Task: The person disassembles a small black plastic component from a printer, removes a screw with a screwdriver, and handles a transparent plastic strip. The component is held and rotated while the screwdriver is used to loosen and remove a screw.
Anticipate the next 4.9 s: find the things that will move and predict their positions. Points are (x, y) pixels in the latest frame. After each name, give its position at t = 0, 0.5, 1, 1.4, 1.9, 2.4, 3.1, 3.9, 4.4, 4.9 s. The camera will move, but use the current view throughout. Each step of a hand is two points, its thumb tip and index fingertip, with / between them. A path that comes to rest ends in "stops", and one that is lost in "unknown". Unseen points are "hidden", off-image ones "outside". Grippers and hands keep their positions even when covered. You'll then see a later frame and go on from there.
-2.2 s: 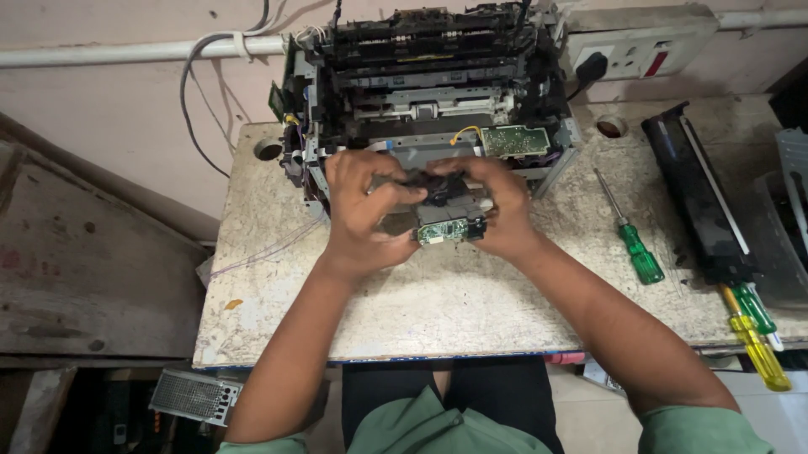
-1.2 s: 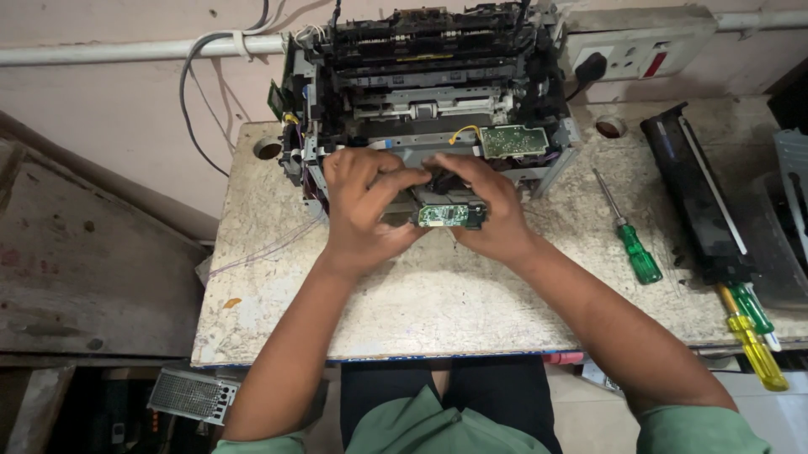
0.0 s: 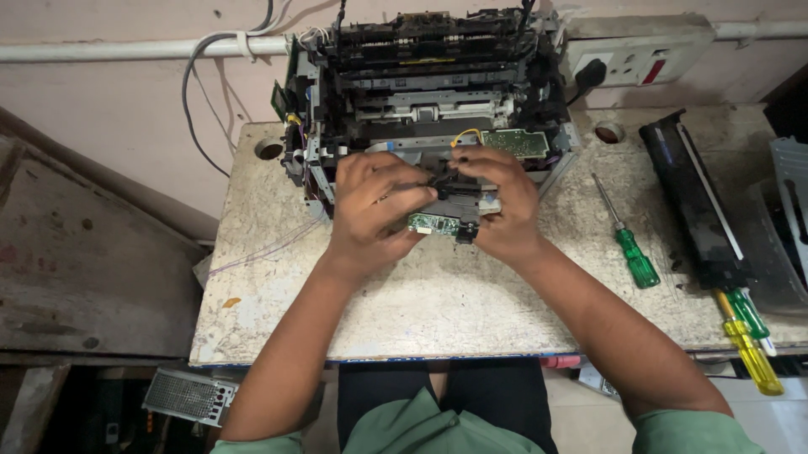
black plastic scanner unit with green circuit board: (444, 208) (428, 214) (478, 177) (480, 188) (484, 167) (556, 162) (594, 188) (612, 184) (576, 189) (529, 207)
left hand: (434, 219)/(433, 198) (420, 224)/(406, 189) (473, 200)/(460, 176) (464, 207)/(466, 189) (471, 175)/(476, 169) (548, 169)/(551, 163) (579, 198)/(587, 196) (594, 195)/(607, 189) (547, 202)/(564, 188) (523, 240)/(508, 215)
right hand: (436, 214)/(464, 175) (420, 207)/(446, 180) (485, 192)/(486, 145) (509, 177)/(521, 170) (500, 161)/(516, 156) (577, 148)/(592, 143) (615, 173)/(630, 164) (626, 164)/(634, 151) (603, 164)/(600, 156) (572, 173)/(553, 150)

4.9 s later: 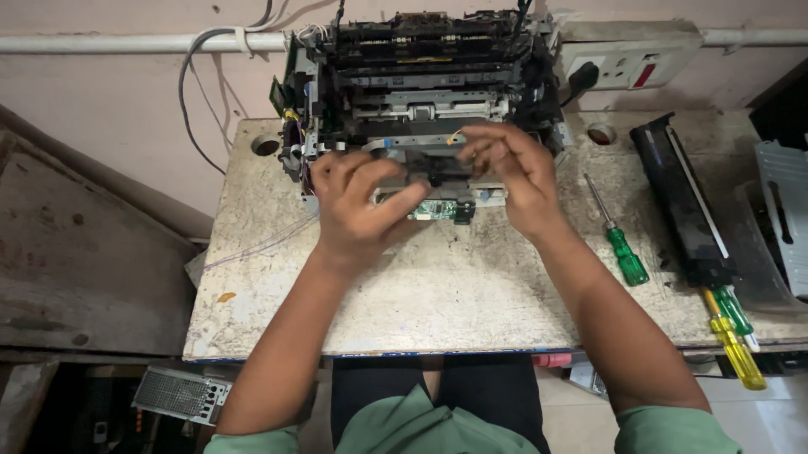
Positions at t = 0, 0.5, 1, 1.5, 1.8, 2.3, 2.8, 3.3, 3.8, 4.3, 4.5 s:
black plastic scanner unit with green circuit board: (439, 192) (397, 235) (390, 274) (390, 280) (353, 279) (360, 252) (438, 237) (346, 238) (316, 186) (354, 119) (347, 122)
left hand: (436, 228)/(416, 201) (394, 253)/(370, 233) (398, 317)/(354, 271) (388, 300)/(356, 245) (332, 263)/(334, 233) (334, 235)/(350, 196) (418, 243)/(434, 191) (358, 259)/(356, 204) (322, 208)/(315, 149) (352, 131)/(328, 71) (349, 139)/(318, 66)
right hand: (484, 155)/(463, 131) (418, 240)/(385, 189) (410, 305)/(402, 252) (424, 274)/(408, 235) (395, 260)/(364, 215) (420, 221)/(403, 210) (575, 226)/(569, 211) (602, 220)/(589, 205) (560, 123)/(559, 108) (406, 151)/(415, 145) (402, 152)/(411, 145)

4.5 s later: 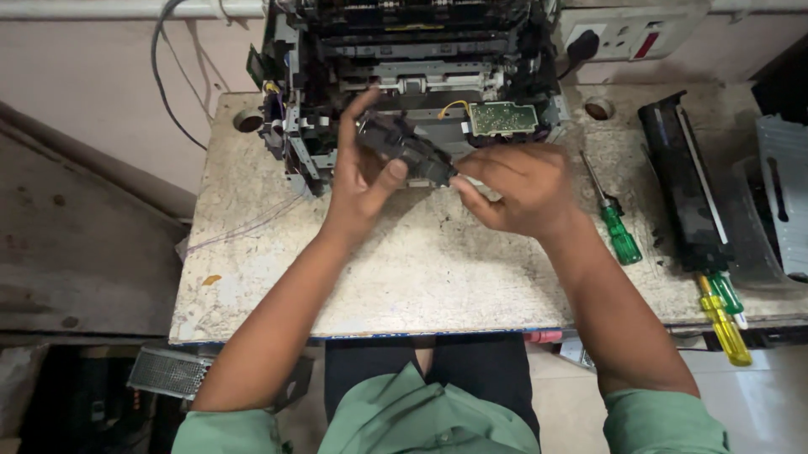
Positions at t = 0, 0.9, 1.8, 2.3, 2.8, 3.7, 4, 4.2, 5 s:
black plastic scanner unit with green circuit board: (407, 149) (389, 150) (402, 136) (405, 132) (407, 116) (526, 55) (534, 67) (539, 107) (526, 152)
left hand: (410, 166)/(375, 93) (426, 164)/(368, 104) (430, 163)/(374, 98) (441, 158)/(382, 95) (437, 139)/(377, 82) (513, 91)/(497, 48) (532, 111)/(511, 48) (539, 125)/(524, 35) (542, 164)/(551, 44)
right hand: (457, 176)/(468, 171) (452, 184)/(443, 142) (462, 164)/(453, 132) (461, 162)/(461, 118) (471, 146)/(469, 104) (561, 47)/(548, 6) (558, 60)/(528, 16) (540, 90)/(509, 53) (497, 130)/(482, 118)

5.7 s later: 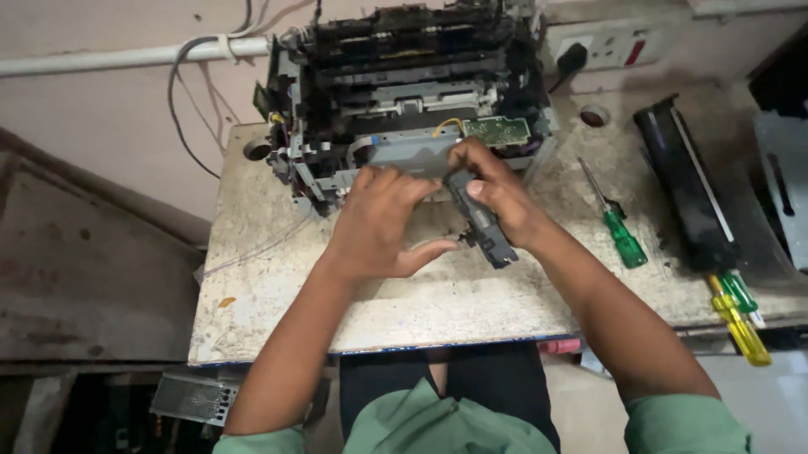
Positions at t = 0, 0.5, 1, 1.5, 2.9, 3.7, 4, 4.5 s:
black plastic scanner unit with green circuit board: (480, 221) (446, 229) (458, 241) (475, 251) (498, 247) (501, 260) (498, 262) (488, 283)
left hand: (455, 248)/(432, 186) (470, 292)/(466, 265) (470, 289)/(478, 258) (485, 303)/(483, 271) (504, 296)/(471, 230) (503, 315)/(473, 232) (500, 309)/(461, 240) (495, 333)/(483, 245)
right hand: (475, 191)/(453, 166) (436, 212)/(435, 185) (438, 213)/(438, 191) (454, 217)/(454, 194) (497, 282)/(481, 205) (497, 299)/(476, 228) (502, 293)/(472, 225) (496, 316)/(457, 254)

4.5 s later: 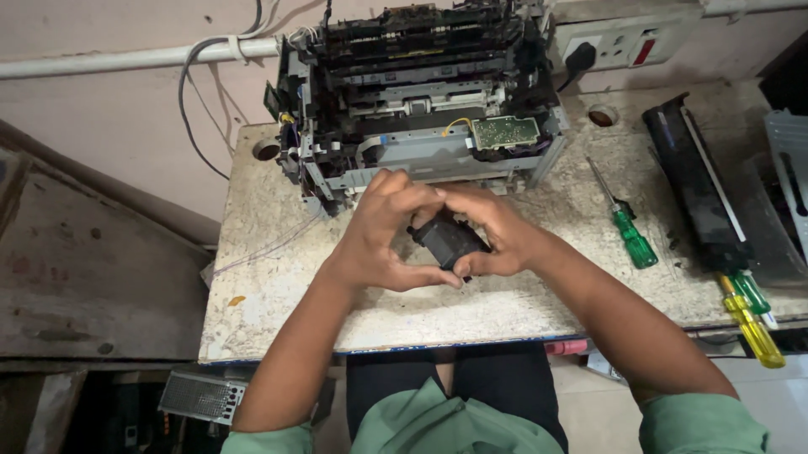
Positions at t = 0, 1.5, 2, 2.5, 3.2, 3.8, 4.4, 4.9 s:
black plastic scanner unit with green circuit board: (449, 241) (457, 244) (476, 222) (473, 224) (456, 195) (463, 209) (470, 243) (482, 260)
left hand: (457, 291)/(441, 200) (442, 260)/(428, 202) (443, 255)/(482, 221) (445, 249)/(451, 200) (470, 254)/(420, 186) (453, 241)/(420, 206) (435, 231)/(444, 222) (424, 260)/(456, 245)
right hand: (455, 271)/(424, 217) (479, 245)/(430, 217) (484, 177)/(446, 175) (480, 162)/(447, 184) (480, 216)/(466, 150) (480, 202)/(453, 163) (456, 220)/(440, 208) (457, 237)/(438, 235)

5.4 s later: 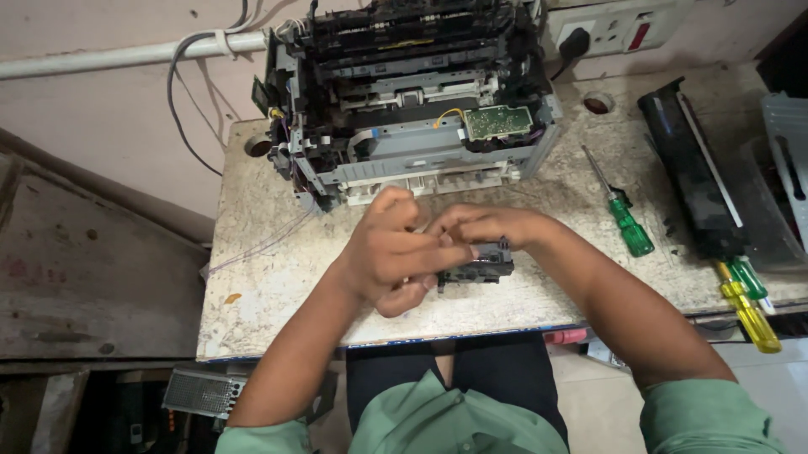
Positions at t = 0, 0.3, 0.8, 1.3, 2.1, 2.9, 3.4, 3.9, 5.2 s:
black plastic scanner unit with green circuit board: (477, 262) (457, 269) (463, 229) (446, 224) (463, 231) (443, 241) (436, 217) (427, 213) (453, 190)
left hand: (424, 281)/(466, 254) (416, 273)/(464, 239) (391, 230)/(391, 201) (420, 214)/(409, 186) (424, 220)/(423, 203) (419, 221)/(427, 189) (414, 211)/(421, 179) (406, 210)/(408, 184) (445, 254)/(423, 136)
right hand: (448, 237)/(421, 239) (455, 273)/(421, 259) (454, 211)/(421, 199) (452, 213)/(432, 180) (447, 210)/(429, 194) (428, 223)/(421, 200) (420, 217)/(433, 175) (418, 221)/(434, 170) (486, 194)/(433, 174)

